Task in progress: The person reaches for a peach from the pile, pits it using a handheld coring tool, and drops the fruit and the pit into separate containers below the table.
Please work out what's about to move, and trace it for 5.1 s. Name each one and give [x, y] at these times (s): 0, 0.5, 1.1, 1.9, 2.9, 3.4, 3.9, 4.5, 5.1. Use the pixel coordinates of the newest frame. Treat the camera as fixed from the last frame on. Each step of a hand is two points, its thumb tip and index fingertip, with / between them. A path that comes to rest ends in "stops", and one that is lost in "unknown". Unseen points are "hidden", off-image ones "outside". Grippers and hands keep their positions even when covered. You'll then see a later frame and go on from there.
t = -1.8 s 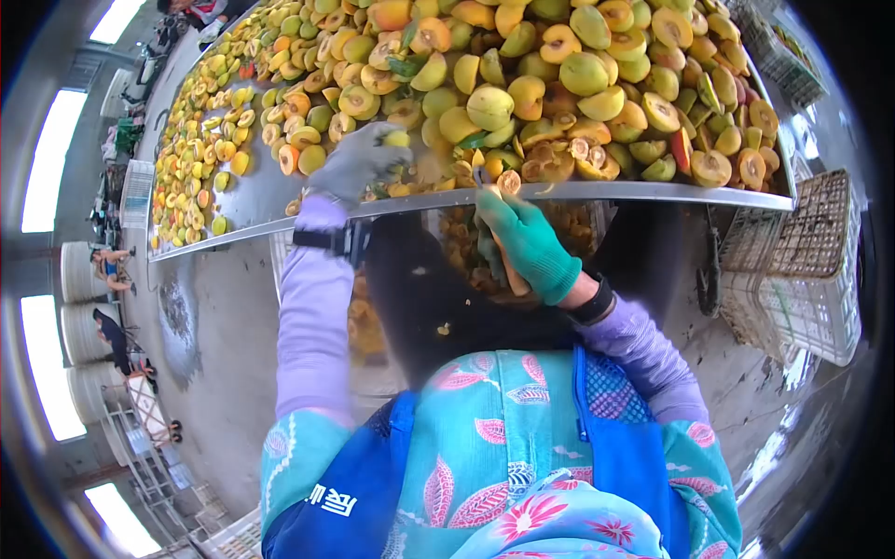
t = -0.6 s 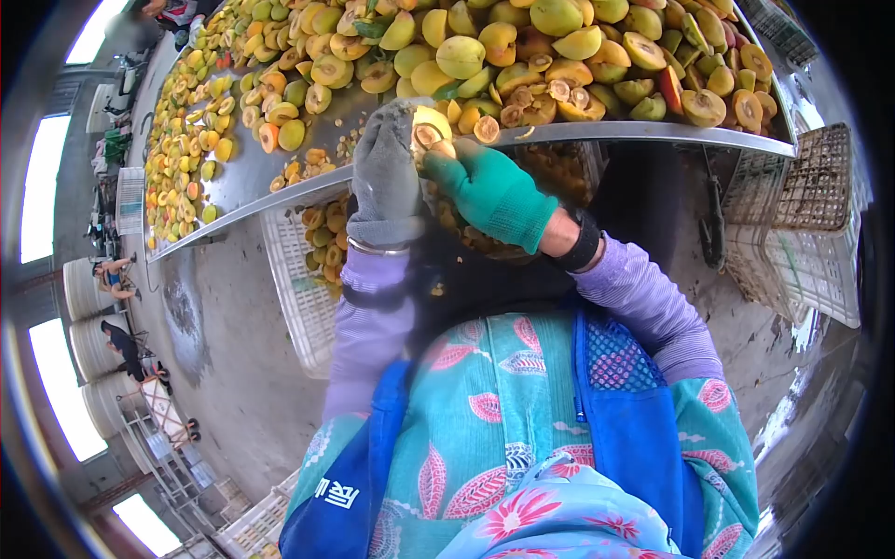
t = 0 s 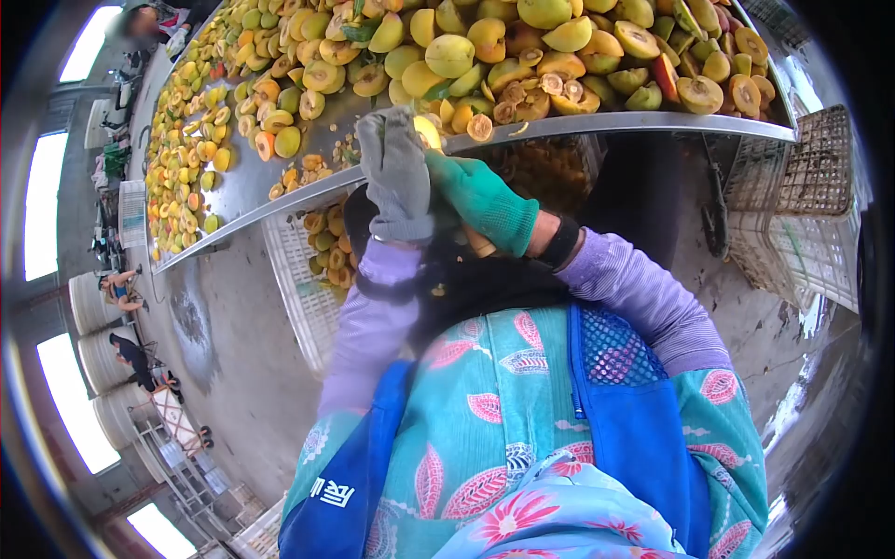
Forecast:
wooden-handled coring tool: [464, 217] [468, 234] [459, 204] [422, 227] [502, 167] [428, 154] [436, 171] [462, 209] [484, 99]
peach half: [427, 133] [435, 142] [441, 124] [375, 164] hidden hidden hidden hidden hidden
peach half: hidden hidden hidden hidden [374, 90] [412, 132] [424, 140] [318, 215] hidden
peach half: [449, 56] [449, 56] [449, 56] [449, 56] [449, 56] [449, 56] [449, 56] [449, 56] [428, 83]
left hand: [406, 117]/[408, 117] [434, 126]/[439, 111] [428, 97]/[450, 96] [339, 137]/[372, 127] [384, 83]/[387, 72] [384, 104]/[414, 102] [398, 120]/[417, 109] [297, 197]/[310, 189] [378, 77]/[420, 71]
right hand: [423, 144]/[422, 195] [434, 163]/[431, 193] [425, 140]/[434, 194] [395, 170]/[395, 225] [482, 122]/[481, 149] [414, 166]/[444, 164] [413, 167]/[412, 176] [448, 156]/[447, 200] [460, 85]/[466, 97]

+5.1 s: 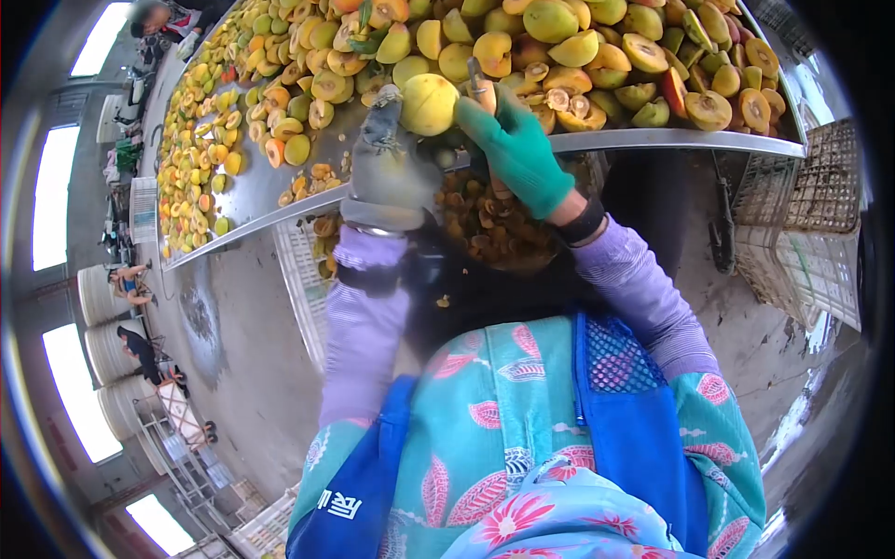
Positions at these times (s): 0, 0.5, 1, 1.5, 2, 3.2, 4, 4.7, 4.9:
wooden-handled coring tool: [487, 119] [469, 115] [460, 74] [423, 157] [432, 166] [440, 234] [450, 145] [444, 183] [444, 209]
peach half: [428, 105] [434, 125] [368, 129] [384, 166] [402, 156] [330, 193] hidden hidden hidden
peach half: hidden hidden [431, 96] [427, 103] [427, 103] [427, 103] [424, 128] [437, 149] [437, 136]
peach pit: hidden hidden hidden [400, 152] [414, 151] [389, 169] hidden hidden hidden
left hand: [381, 96]/[423, 89] [401, 90]/[437, 88] [328, 111]/[403, 97] [353, 127]/[418, 123] [374, 123]/[422, 120] [320, 166]/[348, 157] [438, 127]/[435, 98] [432, 133]/[442, 125] [424, 118]/[424, 104]
right hand: [462, 105]/[469, 116] [432, 143]/[450, 116] [432, 84]/[465, 83] [412, 180]/[450, 164] [417, 188]/[443, 172] [414, 182]/[415, 229] [435, 159]/[459, 165] [425, 179]/[427, 203] [422, 167]/[417, 196]

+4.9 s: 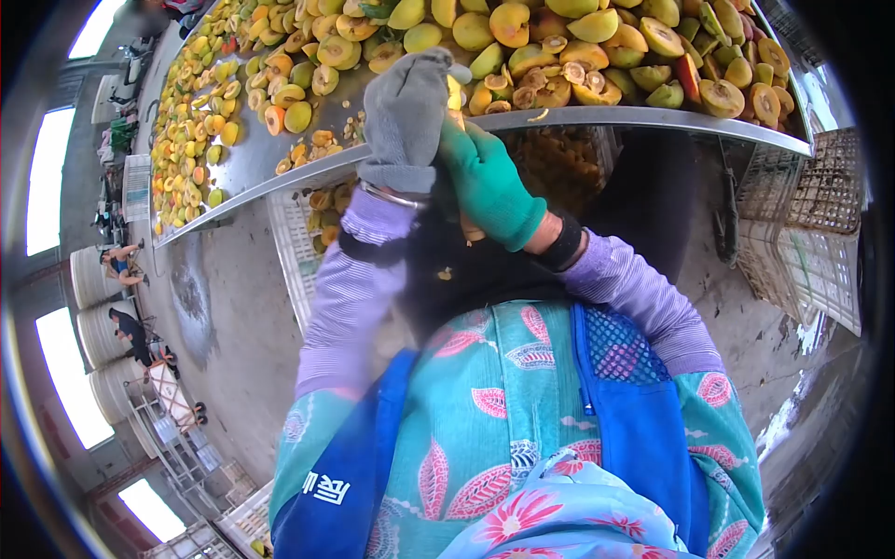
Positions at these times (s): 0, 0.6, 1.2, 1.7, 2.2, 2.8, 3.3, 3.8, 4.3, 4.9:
wooden-handled coring tool: [460, 168] [465, 183] [492, 171] [461, 191] [475, 189] [474, 177] [496, 172] [515, 160] [448, 127] [480, 212]
peach half: [454, 95] [460, 105] [435, 125] [455, 113] [466, 119] [443, 111] [319, 232] hidden hidden hidden
peach half: hidden hidden hidden hidden hidden hidden [379, 49] [391, 55] [431, 108] [455, 116]
left hand: [442, 75]/[442, 63] [466, 82]/[474, 89] [456, 119]/[461, 100] [465, 82]/[469, 86] [468, 92]/[473, 80] [427, 66]/[464, 86] [314, 157]/[315, 159] [382, 53]/[386, 38] [420, 88]/[436, 78] [425, 92]/[448, 92]
right hand: [440, 122]/[430, 154] [444, 120]/[431, 154] [448, 138]/[456, 167] [441, 128]/[434, 165] [455, 122]/[445, 165] [451, 119]/[448, 159] [474, 131]/[471, 159] [501, 110]/[492, 139] [436, 142]/[465, 138] [445, 147]/[445, 180]

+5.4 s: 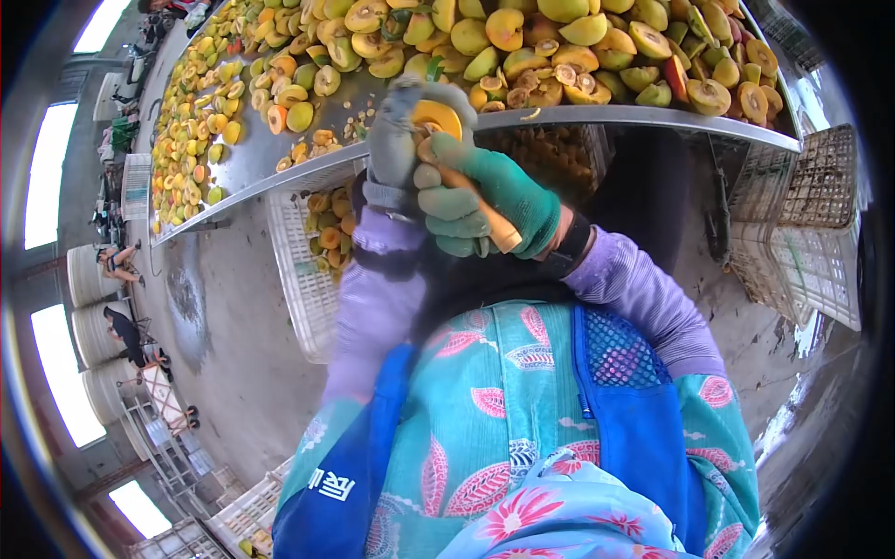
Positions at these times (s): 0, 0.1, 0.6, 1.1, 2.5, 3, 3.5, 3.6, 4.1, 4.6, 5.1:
wooden-handled coring tool: [470, 193] [484, 188] [508, 163] [495, 108] [480, 163] [484, 174] [472, 168] [477, 181] [510, 167] [500, 127] [439, 136]
peach half: [436, 122] [348, 157] hidden hidden hidden hidden hidden hidden hidden hidden hidden
peach half: hidden hidden hidden [393, 74] [464, 102] [469, 98] [440, 105] [451, 107] hidden hidden hidden
peach half: [299, 116] [299, 116] [299, 116] [299, 116] [299, 116] [299, 116] [299, 116] [299, 116] [299, 116] [305, 108] [414, 124]
left hand: [401, 88]/[442, 101] [328, 139]/[362, 123] [432, 79]/[415, 65] [406, 64]/[411, 51] [465, 95]/[472, 83] [454, 53]/[479, 70] [406, 66]/[438, 74] [434, 74]/[454, 83] [310, 170]/[315, 176] [310, 110]/[308, 100] [380, 101]/[411, 90]
right hand: [437, 141]/[436, 181] [451, 138]/[453, 178] [500, 110]/[485, 143] [478, 107]/[481, 130] [457, 127]/[453, 163] [462, 104]/[448, 145] [456, 116]/[444, 161] [449, 127]/[446, 171] [497, 133]/[484, 160] [498, 79]/[470, 105] [428, 148]/[452, 152]

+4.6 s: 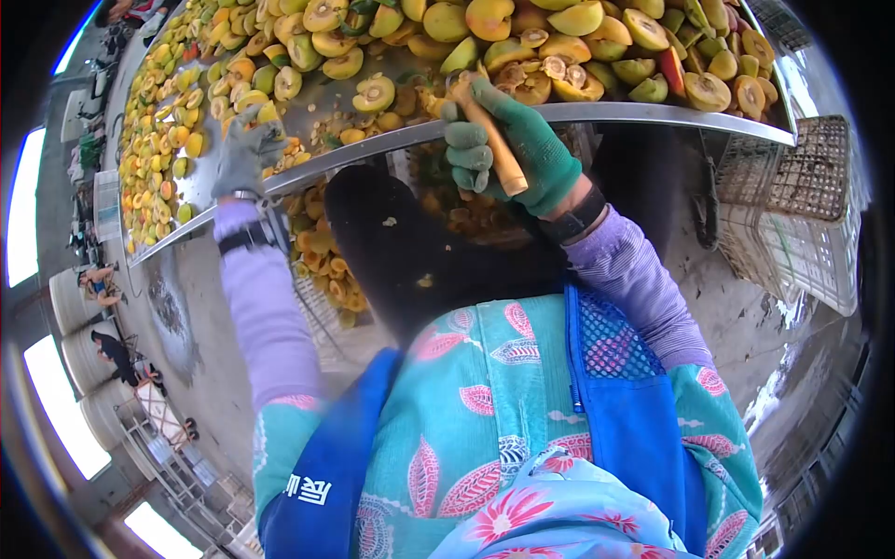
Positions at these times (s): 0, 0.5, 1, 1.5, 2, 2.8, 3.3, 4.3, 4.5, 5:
wooden-handled coring tool: [487, 136] [418, 148] [434, 149] [446, 170] [471, 185] [516, 180] [426, 130] [442, 143] [454, 181] [463, 190]
peach half: [266, 117] [387, 138] [411, 144] [437, 125] [424, 127] hidden hidden hidden hidden hidden
peach half: [373, 94] [373, 94] [373, 94] [373, 94] [373, 94] [373, 94] [405, 114] [431, 111] [443, 137] [456, 107]
left hand: [271, 120]/[268, 108] [348, 115]/[382, 96] [401, 118]/[414, 105] [421, 83]/[438, 86] [408, 74]/[440, 86] [283, 189]/[269, 193] [409, 113]/[411, 84] [403, 83]/[424, 80] [443, 108]/[452, 105] [470, 83]/[466, 90]
right hand: [482, 79]/[452, 111] [407, 166]/[433, 163] [415, 151]/[423, 167] [423, 145]/[429, 169] [446, 127]/[444, 176] [504, 131]/[498, 169] [417, 145]/[439, 136] [422, 143]/[423, 152] [432, 149]/[424, 179] [426, 127]/[419, 166]

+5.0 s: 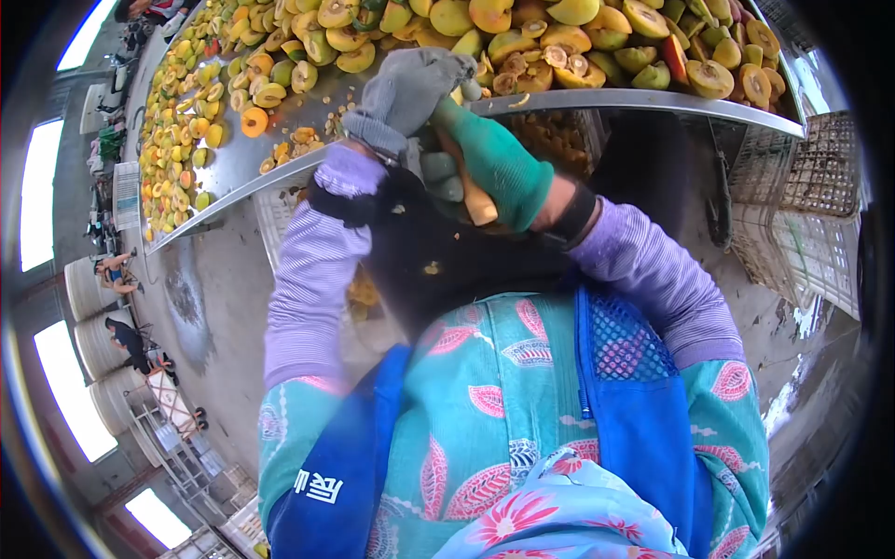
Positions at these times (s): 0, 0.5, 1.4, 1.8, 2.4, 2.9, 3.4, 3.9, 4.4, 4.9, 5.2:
wooden-handled coring tool: [460, 168] [450, 154] [494, 141] [435, 122] [434, 129] [466, 195] [465, 187] [498, 174] [465, 163] [474, 196] [483, 200]
peach half: [456, 92] [412, 85] hidden hidden hidden hidden hidden hidden hidden hidden hidden
peach half: hidden hidden hidden [357, 87] [416, 115] [436, 105] [449, 92] [449, 100] [462, 83] [339, 151] hidden
green leaf sprig: [366, 14] [366, 14] [339, 37] [329, 45] [352, 92] [363, 101] [388, 63] [396, 65] [421, 36] hidden hidden
peach pit: hidden hidden hidden hidden [416, 113] hidden hidden hidden hidden [448, 115] hidden
left hand: [468, 68]/[467, 77] [421, 60]/[441, 64] [341, 1]/outside [366, 94]/[352, 71] [408, 110]/[400, 82] [404, 87]/[411, 71] [431, 57]/[435, 53] [444, 77]/[447, 65] [461, 58]/[468, 66] [352, 135]/[347, 116] [364, 116]/[336, 109]
right hand: [425, 108]/[418, 144] [421, 93]/[416, 131] [484, 83]/[463, 125] [410, 104]/[416, 123] [425, 143]/[453, 141] [432, 138]/[439, 173] [437, 112]/[427, 157] [444, 108]/[451, 159] [439, 95]/[428, 134] [450, 132]/[444, 185] [460, 152]/[460, 183]

